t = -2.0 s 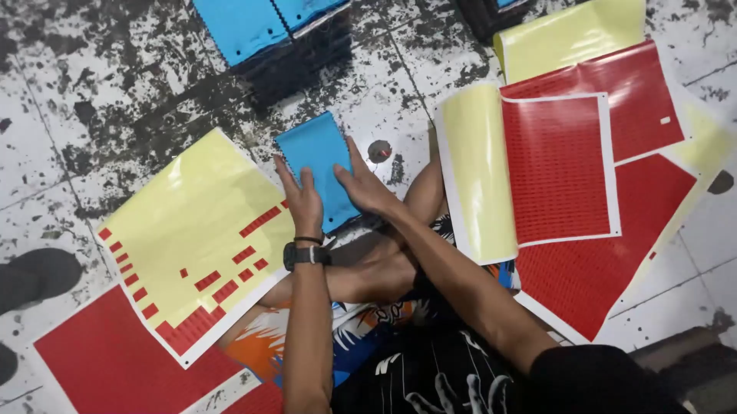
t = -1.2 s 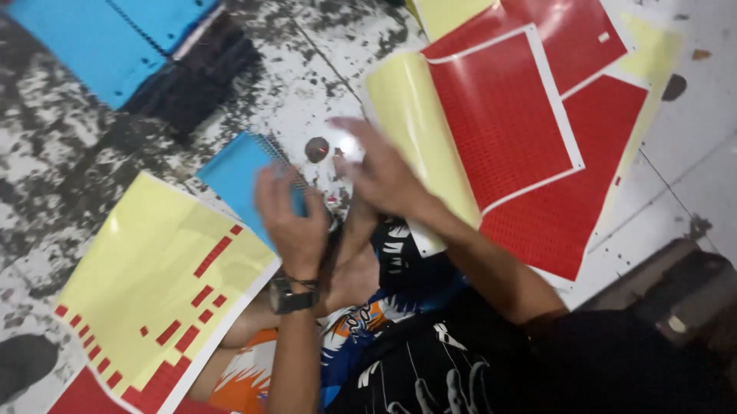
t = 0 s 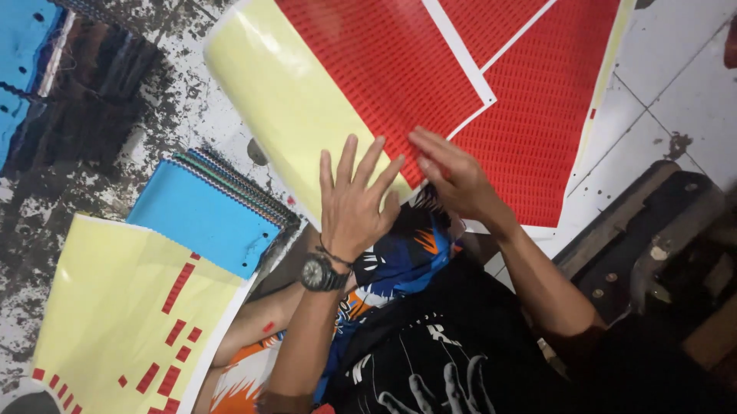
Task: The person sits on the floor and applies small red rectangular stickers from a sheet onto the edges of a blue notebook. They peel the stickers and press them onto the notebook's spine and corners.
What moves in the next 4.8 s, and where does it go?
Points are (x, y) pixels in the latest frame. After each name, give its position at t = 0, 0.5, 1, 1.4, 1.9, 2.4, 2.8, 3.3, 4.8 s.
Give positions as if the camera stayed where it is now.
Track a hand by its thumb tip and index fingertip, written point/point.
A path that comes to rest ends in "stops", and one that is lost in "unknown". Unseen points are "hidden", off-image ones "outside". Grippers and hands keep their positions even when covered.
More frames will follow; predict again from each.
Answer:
curled half-used sheet of red stickers: (351, 83) (357, 100) (362, 102) (368, 105) (371, 100) (375, 105) (373, 103) (378, 104) (382, 102)
small red sticker: hidden hidden hidden (413, 175) (399, 165) (386, 155) (383, 153) (379, 145) (385, 135)
left hand: (396, 190)/(404, 156) (400, 195)/(407, 164) (402, 198)/(417, 177) (417, 182)/(411, 180) (404, 198)/(408, 174) (405, 182)/(381, 157) (400, 186)/(379, 154) (400, 179)/(377, 147) (398, 172)/(384, 139)
right hand: (420, 163)/(409, 136) (412, 194)/(425, 177) (414, 192)/(423, 180) (421, 195)/(419, 168) (410, 190)/(419, 180) (417, 187)/(429, 166) (408, 189)/(412, 182) (408, 187)/(412, 187) (404, 183)/(413, 177)

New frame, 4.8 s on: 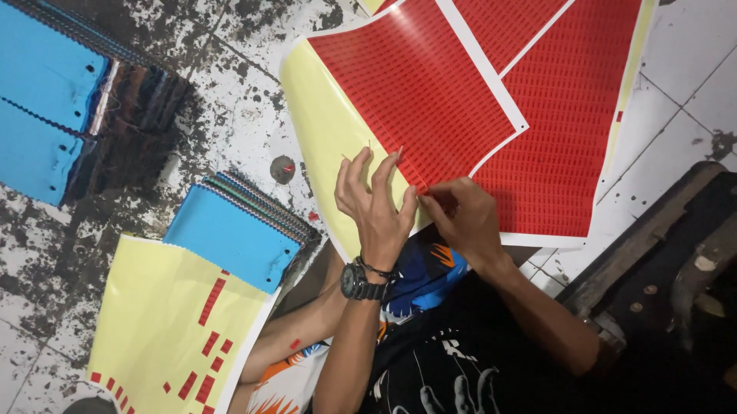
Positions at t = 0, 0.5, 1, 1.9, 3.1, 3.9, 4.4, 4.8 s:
small red sticker: (400, 152) (376, 156) (389, 126) (352, 142) (263, 166) (194, 248) (190, 225) (197, 215)
small red sticker: (368, 144) (392, 168) hidden hidden hidden (173, 274) hidden hidden
left hand: (414, 186)/(398, 156) (421, 196)/(389, 168) (404, 181)/(382, 128) (374, 183)/(347, 151) (256, 205)/(252, 182) (179, 285)/(172, 271) (209, 241)/(195, 237) (210, 238)/(193, 234)
right hand: (421, 197)/(430, 191) (424, 205)/(425, 184) (420, 197)/(427, 187) (402, 230)/(422, 187) (335, 257)/(346, 216) (210, 244)/(208, 247) (192, 221)/(196, 219) (200, 212)/(208, 206)

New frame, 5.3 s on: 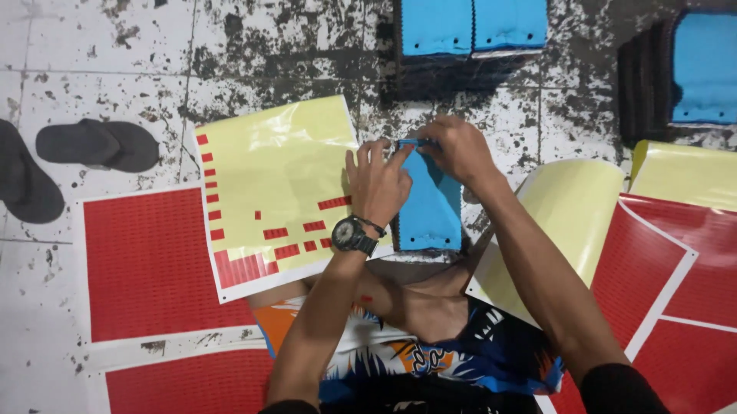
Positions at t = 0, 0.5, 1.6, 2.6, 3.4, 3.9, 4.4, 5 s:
small red sticker: hidden (398, 161) (411, 148) (408, 146) hidden hidden hidden hidden
left hand: (400, 171)/(407, 147) (382, 164)/(387, 133) (401, 167)/(400, 160) (391, 165)/(399, 142) (393, 161)/(397, 135) (403, 166)/(401, 151) (398, 166)/(405, 146) (383, 154)/(381, 125)
right hand: (423, 150)/(419, 137) (417, 187)/(413, 178) (418, 150)/(419, 153) (421, 140)/(421, 142) (419, 161)/(417, 160) (416, 150)/(417, 153) (427, 146)/(424, 135) (422, 172)/(419, 164)

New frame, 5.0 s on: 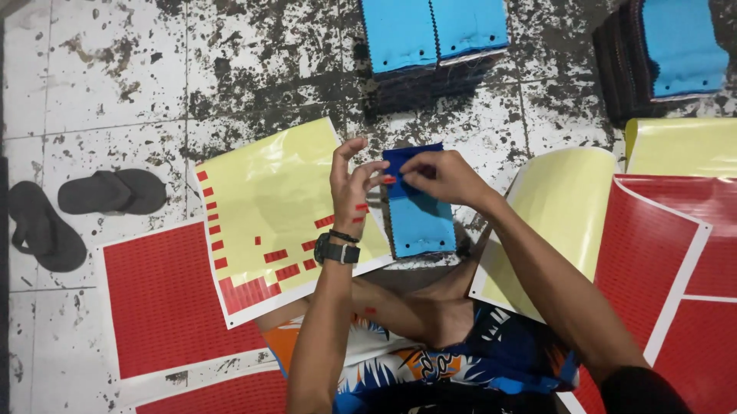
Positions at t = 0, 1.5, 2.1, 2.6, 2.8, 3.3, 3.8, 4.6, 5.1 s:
small red sticker: (362, 207) hidden (389, 192) (404, 169) (395, 157) (395, 157) (394, 156) hidden hidden
small red sticker: (358, 220) hidden hidden hidden hidden hidden hidden (394, 194) (397, 162)
left hand: (368, 167)/(363, 140) (389, 176)/(390, 161) (384, 139)/(388, 132) (371, 153)/(368, 148) (391, 173)/(388, 170) (391, 174)/(393, 162) (383, 171)/(384, 158) (368, 138)/(387, 132) (393, 176)/(388, 175)
right hand: (409, 179)/(405, 173) (405, 151)/(407, 150) (407, 184)/(402, 182) (412, 172)/(409, 172) (403, 160)/(402, 160) (401, 158)/(405, 161) (405, 151)/(412, 159) (403, 195)/(400, 195) (403, 165)/(409, 164)

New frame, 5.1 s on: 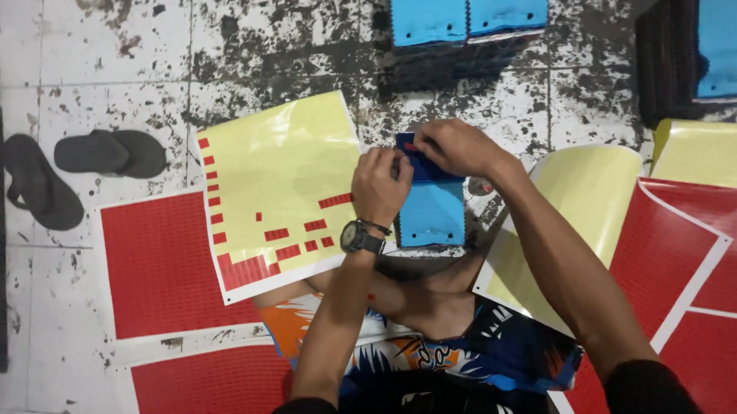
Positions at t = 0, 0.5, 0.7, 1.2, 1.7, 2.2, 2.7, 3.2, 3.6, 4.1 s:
left hand: (405, 160)/(400, 159) (407, 162)/(399, 159) (403, 164)/(404, 150) (401, 164)/(402, 141) (399, 145)/(415, 145) (403, 147)/(416, 146) (407, 144)/(417, 144) (488, 174)/(498, 164) (586, 308)/(614, 294) (588, 320)/(604, 310)
right hand: (416, 149)/(422, 149) (420, 144)/(422, 143) (417, 145)/(420, 142) (421, 134)/(427, 146) (434, 179)/(430, 179) (431, 198)/(433, 192) (428, 259)/(434, 253) (563, 278)/(583, 254) (585, 315)/(595, 307) (572, 315)/(587, 318)

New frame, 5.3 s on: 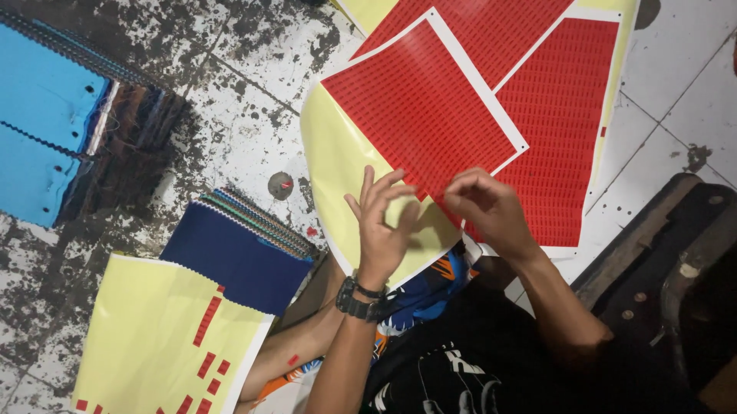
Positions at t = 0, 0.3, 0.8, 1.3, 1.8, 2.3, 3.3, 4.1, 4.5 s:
small red sticker: (416, 189) (385, 164) (394, 160) (403, 158) (392, 165) (360, 158) (379, 110) (357, 116) (369, 107)
small red sticker: hidden hidden hidden hidden (429, 196) (403, 195) (322, 128) (313, 124) (309, 122)
left hand: (420, 201)/(418, 193) (414, 209)/(383, 169) (413, 199)/(386, 170) (412, 201)/(401, 163) (430, 211)/(385, 166) (417, 211)/(360, 164) (410, 178)/(379, 116) (393, 166)/(354, 120) (399, 171)/(368, 112)
right hand: (443, 199)/(445, 190) (419, 214)/(419, 205) (418, 203)/(430, 192) (419, 202)/(427, 190) (436, 208)/(429, 195) (438, 202)/(436, 198) (410, 193)/(419, 180) (410, 179)/(415, 168) (408, 183)/(411, 174)

